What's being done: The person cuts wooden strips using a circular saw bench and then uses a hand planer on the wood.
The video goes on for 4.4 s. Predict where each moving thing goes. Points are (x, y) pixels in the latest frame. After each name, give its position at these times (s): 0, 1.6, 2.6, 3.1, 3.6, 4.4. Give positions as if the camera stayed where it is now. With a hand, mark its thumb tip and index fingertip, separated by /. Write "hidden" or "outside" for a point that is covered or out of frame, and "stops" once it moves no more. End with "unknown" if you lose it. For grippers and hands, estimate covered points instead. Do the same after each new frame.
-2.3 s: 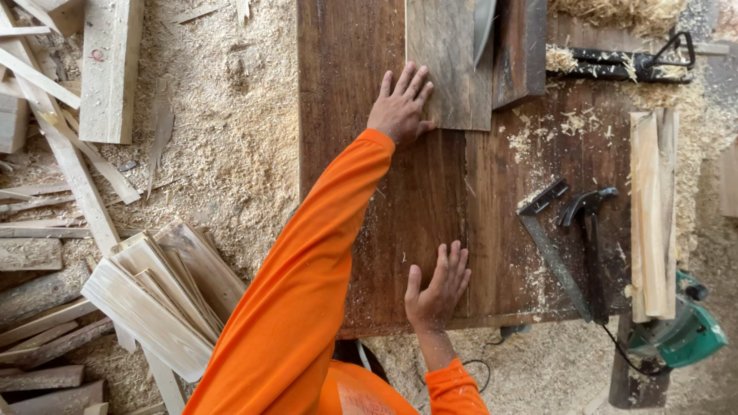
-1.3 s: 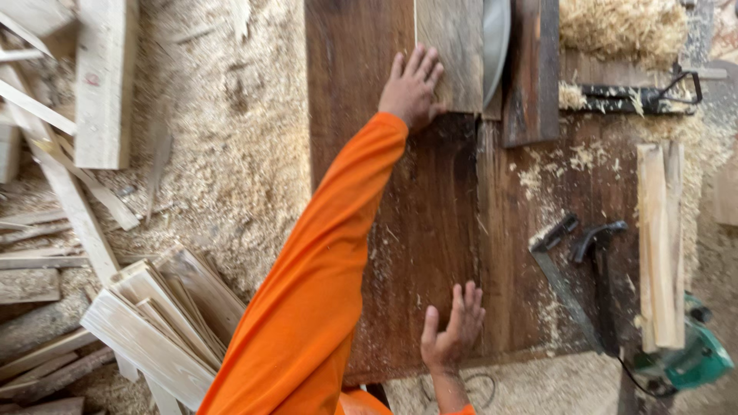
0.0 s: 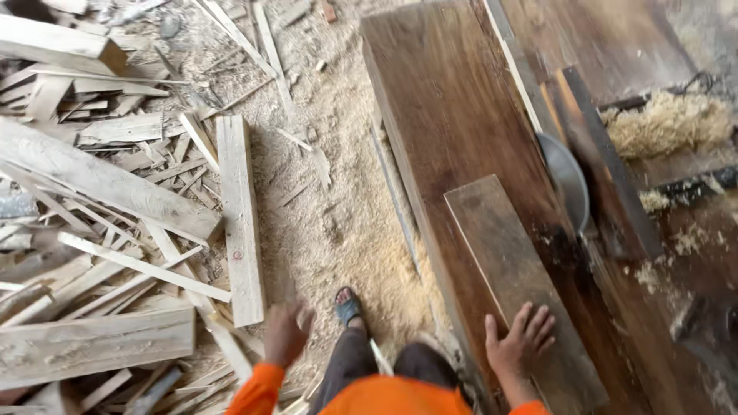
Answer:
wide weathered wooden board: (521, 290) (528, 401) (528, 401) (528, 401) (528, 401) (524, 281)
pair of weathered wooden strips: (514, 67) (505, 152) (469, 278) outside outside outside
left hand: (315, 314)/(306, 297) (468, 67)/(467, 64) (334, 177)/(358, 185) (367, 409)/(367, 401) outside (525, 354)/(519, 327)
right hand: (488, 312)/(529, 297) (329, 326)/(331, 348) (393, 228)/(399, 209) outside outside outside

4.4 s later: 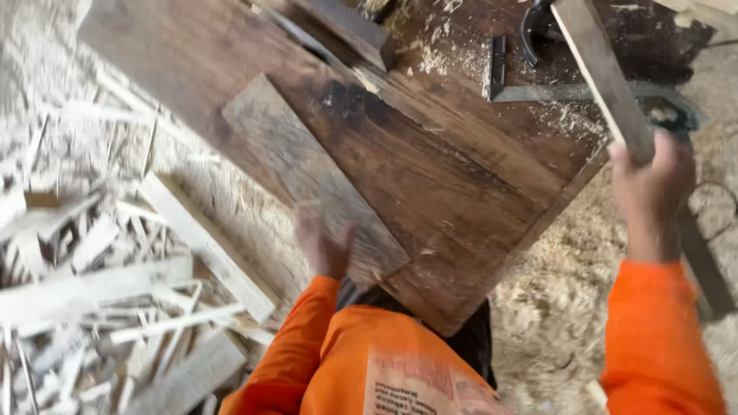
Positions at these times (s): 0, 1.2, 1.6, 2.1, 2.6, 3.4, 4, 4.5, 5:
wide weathered wooden board: (314, 179) (440, 228) (440, 218) (421, 201) (400, 177) (401, 178) (375, 153) (503, 243) (459, 163)
pair of weathered wooden strips: (602, 75) (584, 81) stops
left hand: (350, 233)/(315, 219) (479, 295)/(429, 273) (488, 280)/(439, 252) (471, 259)/(423, 234) (445, 230)/(400, 209) (455, 235)/(409, 211) (414, 196)/(372, 177) (513, 316)/(485, 275) (425, 207)/(433, 201)
right hand: (617, 161)/(643, 154) (539, 274)/(548, 265) (517, 334)/(516, 274) (491, 307)/(489, 250) (464, 274)/(458, 219) (471, 277)/(470, 221) (429, 234)/(430, 181) (619, 297)/(618, 291) (615, 333)/(630, 214)

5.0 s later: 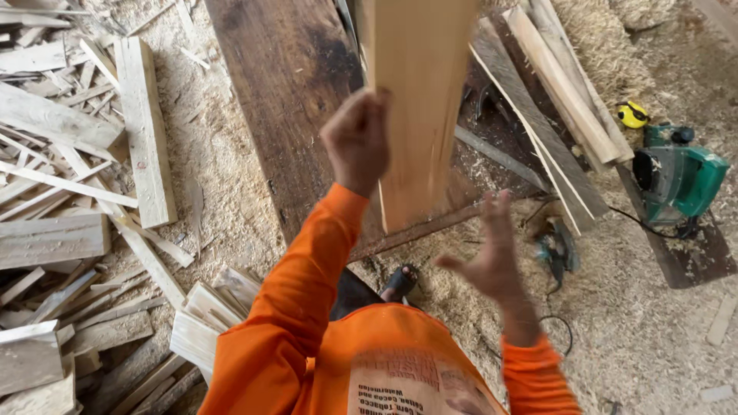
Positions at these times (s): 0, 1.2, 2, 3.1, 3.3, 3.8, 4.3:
wide weathered wooden board: (417, 98) (373, 131) (360, 94) (330, 73) (320, 114) (318, 139) (374, 163)
pale wooden strip: hidden hidden hidden (387, 86) (403, 112) (504, 95) (543, 85)
left hand: (378, 104)/(385, 108) (383, 207)/(357, 178) (362, 148)/(336, 123) (335, 124)/(318, 102) (319, 181)/(329, 183) (333, 204)/(350, 202) (391, 215)/(395, 219)
right hand: (444, 260)/(495, 191) (379, 244)/(420, 202) (360, 186)/(397, 140) (354, 150)/(388, 113) (414, 190)/(425, 176) (526, 204)/(533, 209) (428, 246)/(447, 204)

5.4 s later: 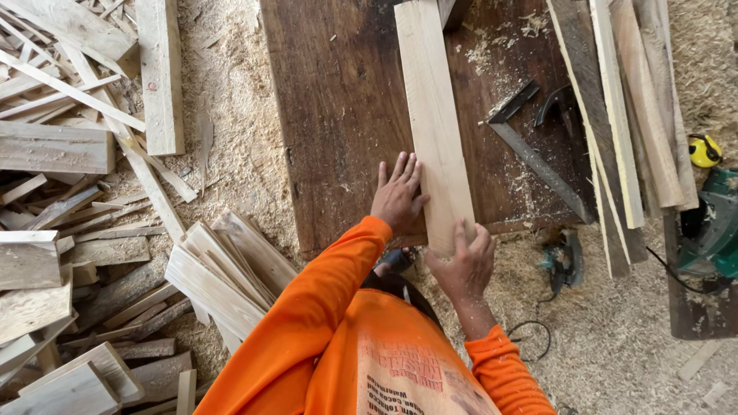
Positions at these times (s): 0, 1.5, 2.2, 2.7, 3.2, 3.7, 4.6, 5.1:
wide weathered wooden board: (436, 124) (426, 36) (436, 106) (584, 158) (435, 177) (430, 136) (420, 65) (394, 59)
left hand: (427, 198)/(417, 162) (385, 169)/(375, 142) (403, 186)/(409, 153) (553, 160)/(556, 159) (435, 234)/(410, 196) (437, 225)/(413, 180) (428, 131)/(404, 88) (399, 129)/(396, 112)
right hand: (429, 250)/(462, 219) (412, 105)/(447, 74) (430, 228)/(457, 203) (548, 312)/(578, 285) (474, 271)/(472, 274) (464, 226)/(463, 231) (451, 132)/(442, 148) (458, 174)/(449, 190)

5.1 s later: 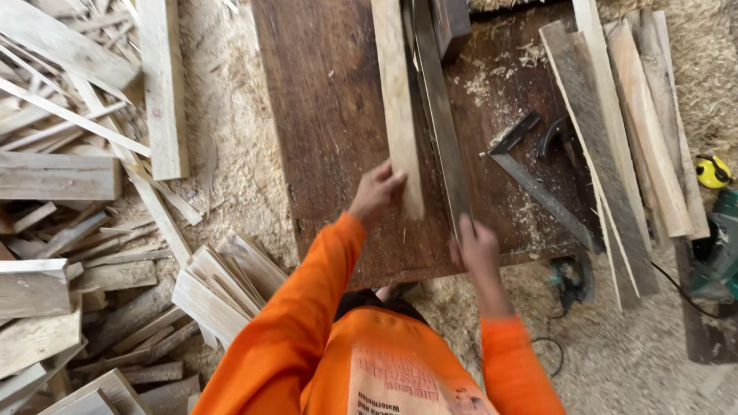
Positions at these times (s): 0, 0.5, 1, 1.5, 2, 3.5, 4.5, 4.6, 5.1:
wide weathered wooden board: (397, 104) (394, 165) (402, 200) (437, 186) (446, 145) (449, 170) (467, 185) (466, 170) (456, 145)
grey weathered wooden strip: (443, 127) (557, 185) (575, 132) stops
left hand: (402, 174)/(399, 155) (387, 244)/(407, 230) (417, 274)/(418, 271) (442, 262)/(428, 219) (452, 223)/(439, 182) (411, 245)/(417, 210) (463, 235)/(449, 203) (463, 235)/(451, 203) (419, 213)/(406, 186)
right hand: (463, 220)/(454, 235) (551, 324)/(537, 336) (509, 270)/(516, 265) (440, 300)/(469, 271) (450, 256)/(478, 229) (456, 287)/(485, 249) (471, 293)/(494, 265) (467, 277)/(492, 248) (454, 241)/(481, 209)

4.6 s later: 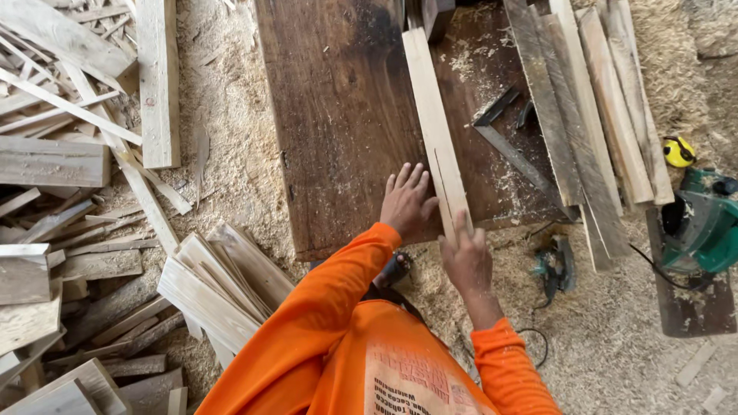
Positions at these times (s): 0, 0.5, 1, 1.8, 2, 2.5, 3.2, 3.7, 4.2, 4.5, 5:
wide weathered wooden board: (437, 136) (427, 114) (420, 83) (411, 42) (412, 62) (435, 181) (737, 255) (570, 249) (627, 211) (364, 172) (336, 116)
thin wooden offcut sliver: hidden hidden hidden hidden hidden (418, 134) (171, 101) (65, 86) stops
left hand: (437, 200)/(424, 171) (395, 181)/(382, 156) (382, 178)/(372, 155) (381, 182)/(371, 159) (381, 179)/(371, 156) (436, 195)/(438, 208) (209, 195)/(197, 188) (258, 264)/(247, 268) (268, 226)/(265, 218) (314, 165)/(305, 149) (365, 118)/(331, 92)
right hand: (441, 239)/(463, 210) (428, 206)/(452, 176) (417, 157)/(441, 126) (406, 95)/(429, 63) (414, 149)/(438, 117) (454, 283)/(457, 276) (560, 317)/(555, 297) (522, 297)/(524, 300) (503, 317)/(500, 319) (407, 264)/(415, 257) (457, 160)/(463, 155)

